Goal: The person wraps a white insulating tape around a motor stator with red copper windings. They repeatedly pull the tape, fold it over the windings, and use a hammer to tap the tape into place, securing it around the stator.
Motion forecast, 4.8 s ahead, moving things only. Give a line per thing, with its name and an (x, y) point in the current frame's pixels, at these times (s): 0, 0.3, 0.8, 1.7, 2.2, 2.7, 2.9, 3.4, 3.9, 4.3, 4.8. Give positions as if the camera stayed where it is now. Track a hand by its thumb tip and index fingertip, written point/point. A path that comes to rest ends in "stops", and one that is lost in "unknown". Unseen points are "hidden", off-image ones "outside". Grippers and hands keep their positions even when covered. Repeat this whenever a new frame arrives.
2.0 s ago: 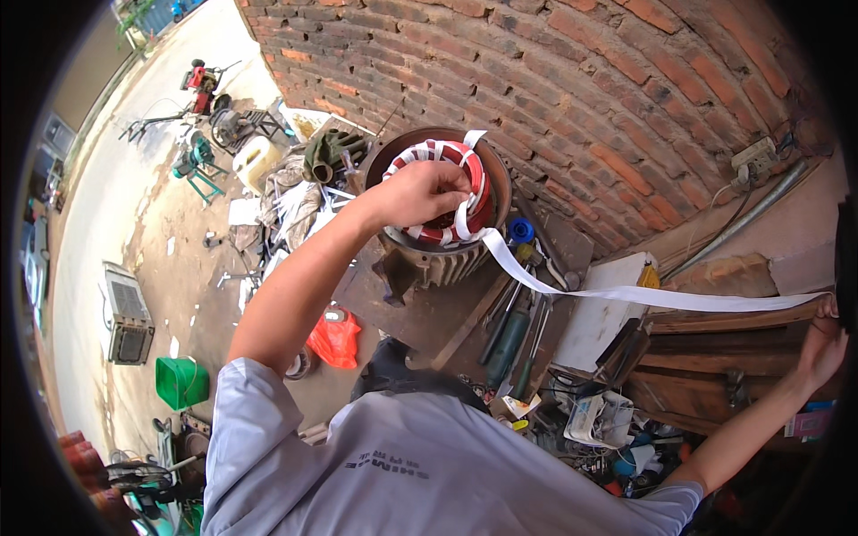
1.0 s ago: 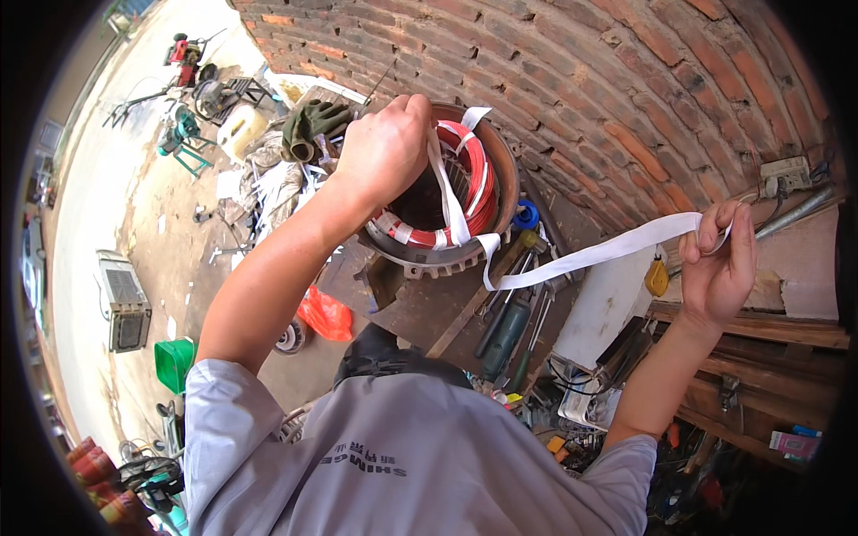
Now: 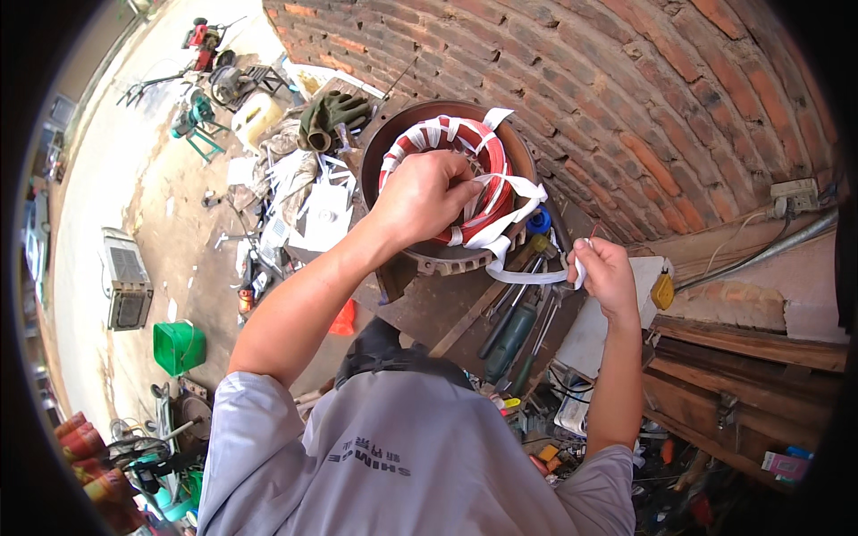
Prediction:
white insulating tape strip: (509, 255) (506, 247) (484, 231) (459, 228) (459, 228) (459, 228) (459, 228) (407, 236) (380, 243) (388, 240) (402, 233)
motor stator with red windings: (448, 185) (448, 185) (448, 185) (470, 201) (496, 215) (453, 206) (456, 203) (453, 191) stops
soft-faced hammer: (520, 287) (520, 287) (520, 287) (520, 287) (520, 287) (520, 287) (520, 287) (520, 287) (520, 287) (542, 283) (579, 316)
left hand: (473, 192)/(463, 191) (481, 245)/(482, 234) (496, 305)/(504, 282) (419, 287)/(389, 263) (392, 242)/(384, 217) (358, 166)/(365, 147) (336, 206)/(330, 190) (394, 244)/(386, 253) (352, 275)/(347, 282) (365, 276)/(369, 272) (396, 280)/(362, 283)
right hand: (580, 241)/(573, 258) (566, 216)/(552, 216) (500, 255)/(506, 272) (537, 129)/(510, 121) (601, 192)/(573, 176) (561, 273)/(550, 248) (558, 271)/(555, 249) (500, 297)/(514, 278) (536, 313)/(539, 315) (516, 300)/(529, 301) (567, 341)/(570, 351)

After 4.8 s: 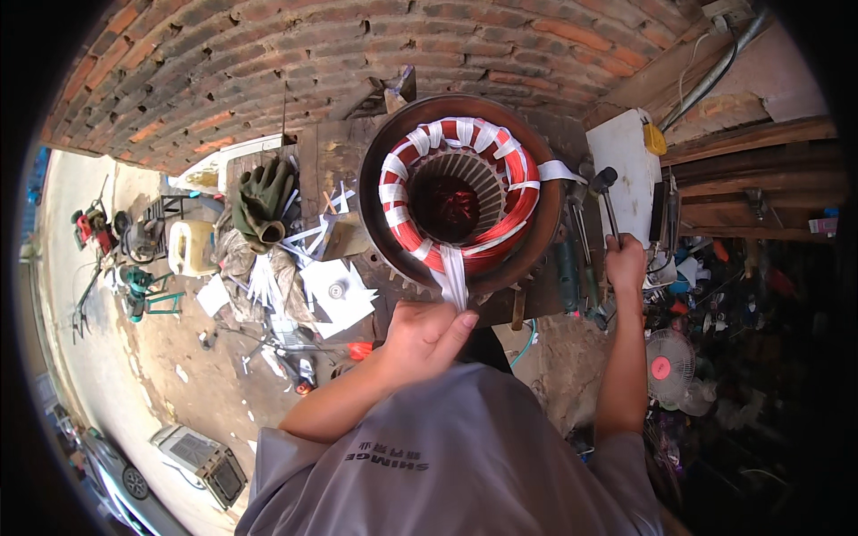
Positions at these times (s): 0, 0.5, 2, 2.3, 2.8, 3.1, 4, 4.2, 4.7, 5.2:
white insulating tape strip: (453, 279) (461, 297) (459, 312) (433, 289) (420, 291) (404, 274) (446, 289) stops
soft-faced hammer: (610, 214) (511, 97) (472, 185) (642, 212) (568, 209) (569, 197) stops
flat wooden stick: (519, 306) (519, 306) (519, 306) (519, 306) (519, 306) (529, 267) (666, 391) (602, 368) (556, 331) (575, 288)
left hand: (472, 316)/(441, 340) (459, 335)/(442, 340) (449, 347)/(456, 341) (437, 329)/(435, 341) (405, 324)/(414, 346) (380, 299)/(388, 322) (437, 331)/(448, 238) (425, 329)/(433, 239) (458, 310)/(440, 246) (453, 305)/(441, 245)
right hand: (609, 238)/(615, 243) (609, 209)/(587, 158) (582, 277)/(540, 219) (621, 235)/(633, 208) (525, 250)/(534, 242) (513, 285)/(524, 282) (722, 398)/(682, 401) (693, 385)/(626, 402) (621, 352)/(573, 369) (636, 306)/(606, 341)

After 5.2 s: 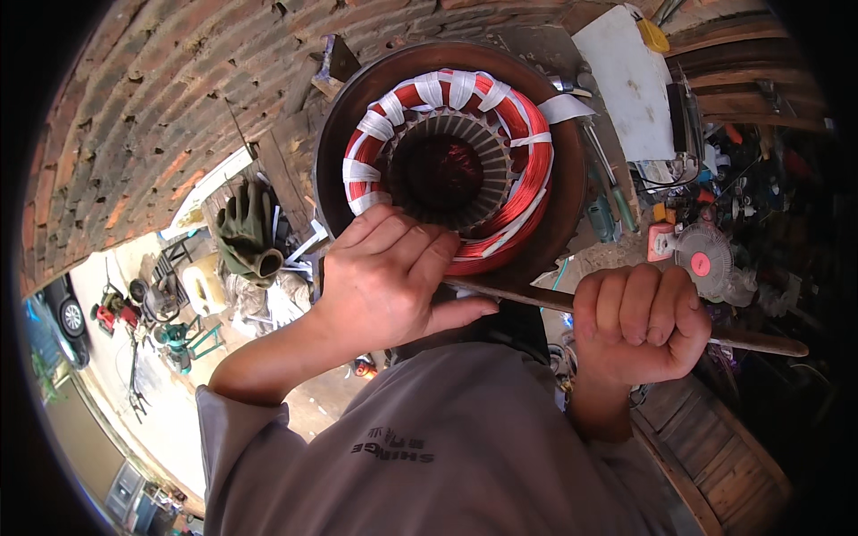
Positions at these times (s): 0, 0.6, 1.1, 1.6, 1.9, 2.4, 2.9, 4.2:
white insulating tape strip: (466, 294) (466, 294) (466, 294) (409, 277) (439, 278) (479, 297) (478, 288) (448, 298)
flat wooden stick: (630, 316) (648, 304) (683, 317) (713, 313) (582, 187) (575, 178) stops
left hand: (480, 302)/(446, 238) (480, 300)/(445, 237) (461, 307)/(416, 227) (407, 303)/(379, 271) (443, 303)/(427, 306) (500, 353)/(505, 346) (447, 347)/(449, 317) (444, 269)/(418, 253)
right hand: (693, 280)/(661, 325) (701, 248)/(671, 298) (802, 298)/(763, 346) (794, 288)/(765, 301) (581, 158)/(580, 158) (586, 226)/(583, 211) (485, 315)/(491, 341) (445, 334)/(459, 352)

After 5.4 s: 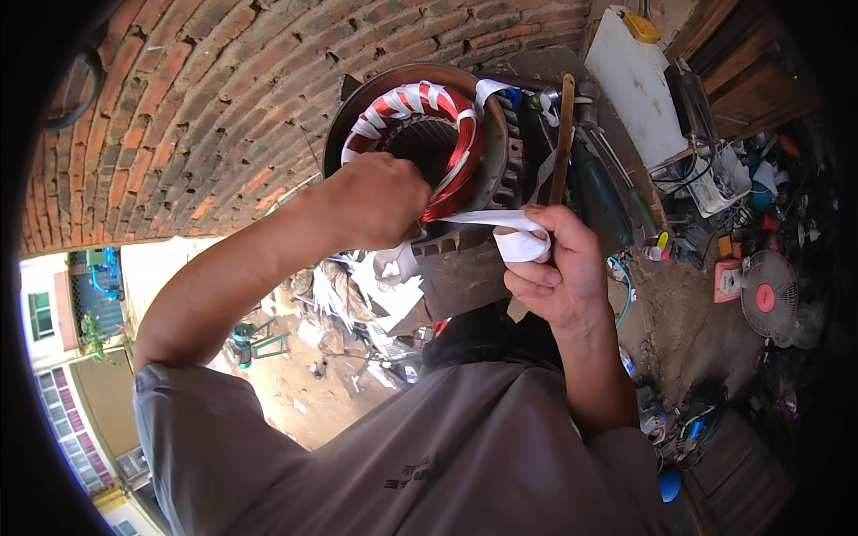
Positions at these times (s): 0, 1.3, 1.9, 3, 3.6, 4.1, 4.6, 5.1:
white insulating tape strip: (496, 222) (510, 200) (486, 200) (490, 204) (498, 211) (576, 297) (583, 469) (542, 443)
left hand: (404, 225)/(397, 210) (404, 222)/(397, 222) (404, 220)/(399, 223) (464, 263)/(420, 227) (470, 257)/(424, 225) (454, 304)/(453, 283) (421, 386)/(410, 361) outside
right hand: (531, 210)/(538, 236) (581, 176)/(574, 201) (541, 194)/(547, 183) (514, 165)/(558, 194) (553, 139)/(587, 179) (650, 349)/(646, 288) (740, 382)/(732, 347) (684, 117)/(687, 103)

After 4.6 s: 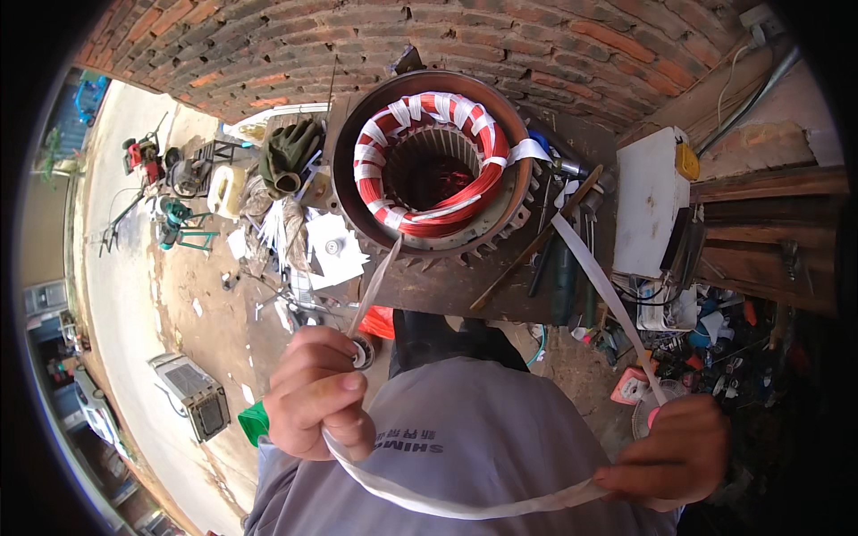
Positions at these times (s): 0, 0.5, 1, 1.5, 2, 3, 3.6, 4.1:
white insulating tape strip: (463, 509) (435, 476) (315, 414) (388, 376) (394, 352) (455, 326) (403, 342) (390, 319)
left hand: (359, 401)/(355, 375) (224, 506)/(211, 482) (270, 480)/(270, 471) (370, 424)/(374, 393) (386, 396)/(388, 419) (422, 359)/(429, 346) (376, 231)/(400, 244) (390, 354)/(403, 357)
right hand: (602, 491)/(607, 466) (674, 290)/(684, 278) (384, 308)/(367, 296) (384, 431)/(390, 422) (397, 361)/(382, 353) (428, 248)/(433, 250) (382, 312)/(389, 295) (406, 276)/(399, 275)

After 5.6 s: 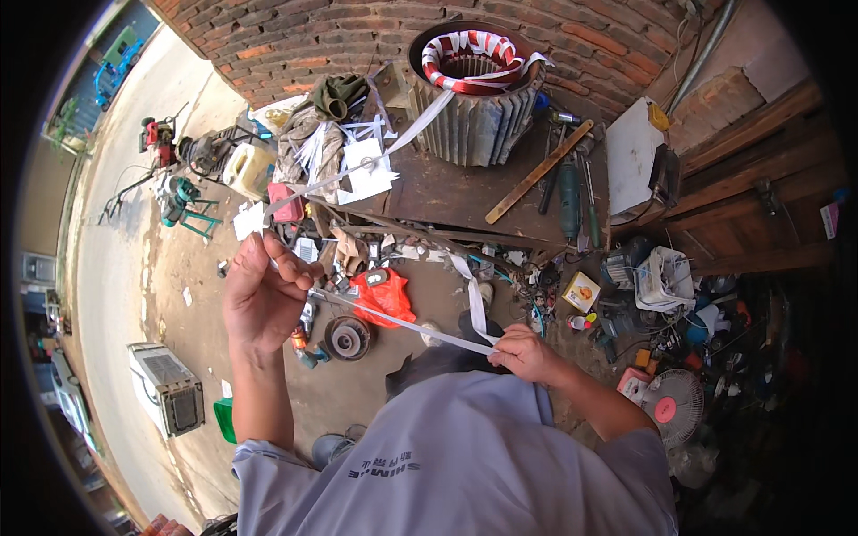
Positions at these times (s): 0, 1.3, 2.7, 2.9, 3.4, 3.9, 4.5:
white insulating tape strip: (395, 322) (440, 123) (526, 99) (549, 113) (456, 123) (492, 116) (432, 65)
thin copper wire needle: hidden (505, 181) (499, 112) (514, 121) hidden hidden hidden
left hand: (250, 239)/(272, 249) (483, 156)/(484, 153) (409, 130)/(427, 145) (409, 133)/(422, 147) (428, 73)/(434, 68) (473, 106)/(468, 107) outside
right hand: (491, 360)/(492, 360) (530, 190)/(534, 185) (536, 97)/(539, 99) (533, 110)/(536, 115) (504, 125)/(504, 114) (482, 123)/(481, 109) (554, 32)/(471, 31)

